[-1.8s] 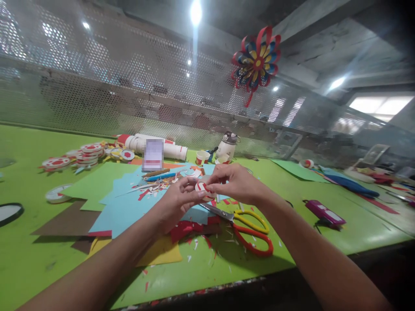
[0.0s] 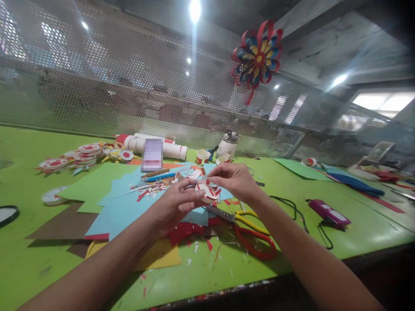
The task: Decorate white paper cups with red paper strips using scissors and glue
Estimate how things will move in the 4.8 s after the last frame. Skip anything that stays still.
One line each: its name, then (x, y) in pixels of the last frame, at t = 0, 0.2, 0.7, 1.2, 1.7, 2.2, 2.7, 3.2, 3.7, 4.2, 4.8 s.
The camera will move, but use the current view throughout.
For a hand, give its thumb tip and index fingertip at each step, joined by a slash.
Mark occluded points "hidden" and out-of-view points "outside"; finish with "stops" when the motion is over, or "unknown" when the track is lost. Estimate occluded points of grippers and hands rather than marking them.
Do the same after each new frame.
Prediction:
right hand: (209, 180)/(208, 180) (209, 180)/(209, 180) (210, 182)/(211, 181) (210, 181)/(211, 181) (212, 182)/(211, 182) (214, 171)/(215, 176) (211, 181)/(212, 185) stops

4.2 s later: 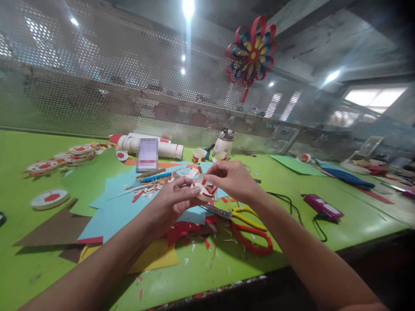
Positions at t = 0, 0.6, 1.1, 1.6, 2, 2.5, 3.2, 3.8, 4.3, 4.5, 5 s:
right hand: (208, 179)/(207, 181) (208, 180)/(207, 184) (209, 181)/(207, 184) (209, 181)/(206, 182) (220, 165)/(222, 171) (221, 173)/(222, 178) (217, 178)/(216, 182) (207, 190)/(211, 194) (209, 190)/(211, 195) (209, 191)/(209, 195) (212, 187)/(211, 193)

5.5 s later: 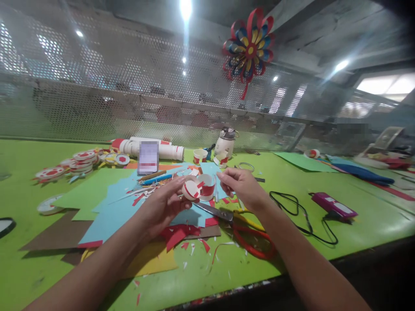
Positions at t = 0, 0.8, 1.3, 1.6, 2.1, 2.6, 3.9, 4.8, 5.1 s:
white and red cut paper cup base: (191, 189) (193, 192) (192, 189) (188, 187) (186, 184) (182, 182) stops
blue hot glue gun: (248, 183) (248, 183) (248, 183) (248, 183) (237, 175) hidden (200, 164) stops
left hand: (187, 179)/(196, 179) (188, 182)/(198, 178) (188, 183)/(196, 178) (182, 182)/(189, 178) (179, 177)/(190, 174) (175, 176)/(184, 174) (178, 175)/(187, 178) stops
right hand: (216, 175)/(225, 187) (205, 191)/(204, 184) (229, 166)/(229, 168) (243, 170)/(244, 170) (241, 182)/(243, 178) (243, 162)/(232, 170) (218, 183)/(222, 196) (217, 184)/(215, 195) (217, 184)/(215, 196)

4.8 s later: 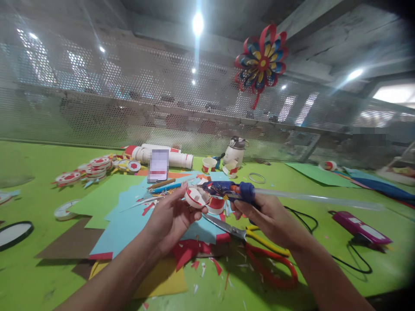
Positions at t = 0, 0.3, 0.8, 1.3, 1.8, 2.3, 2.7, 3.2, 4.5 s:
blue hot glue gun: (230, 190) (232, 190) (232, 191) (233, 190) (233, 191) (232, 193) (233, 191) (240, 184) (249, 187)
right hand: (235, 201)/(230, 211) (235, 202)/(230, 212) (234, 204)/(233, 217) (236, 202)/(239, 217) (237, 201)/(237, 215) (233, 206)/(235, 218) (235, 202)/(239, 216) (242, 194)/(242, 206) (238, 184)/(235, 185)

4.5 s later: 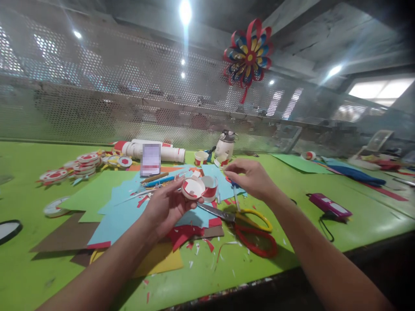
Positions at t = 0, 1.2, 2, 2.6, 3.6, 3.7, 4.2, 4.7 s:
white and red cut paper cup base: (193, 187) (197, 201) (198, 201) (198, 198) (201, 197) stops
left hand: (188, 182)/(195, 182) (196, 187)/(204, 194) (196, 189)/(207, 196) (196, 187)/(207, 193) stops
right hand: (228, 173)/(225, 174) (202, 196)/(205, 204) (201, 197)/(200, 202) (206, 193)/(208, 200) (209, 186)/(208, 189) (211, 185)/(211, 185) (220, 185)/(215, 181) (216, 191)/(215, 191)

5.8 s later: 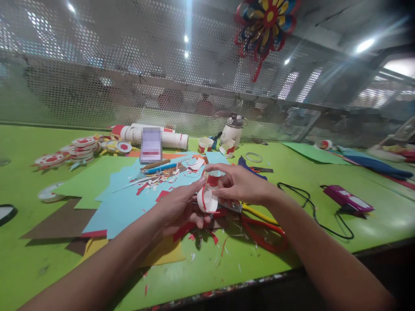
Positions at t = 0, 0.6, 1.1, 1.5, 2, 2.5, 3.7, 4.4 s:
left hand: (208, 182)/(217, 198) (207, 180)/(215, 196) (205, 178)/(215, 192) (207, 181)/(217, 194) (207, 181)/(216, 196) (202, 177)/(214, 189) (205, 178)/(215, 195) (204, 179)/(215, 197)
right hand: (216, 195)/(203, 173) (214, 192)/(205, 181) (216, 191)/(207, 179) (213, 189)/(206, 178) (214, 190)/(204, 177) (219, 187)/(217, 190) (213, 194)/(214, 198) (214, 184)/(209, 182)

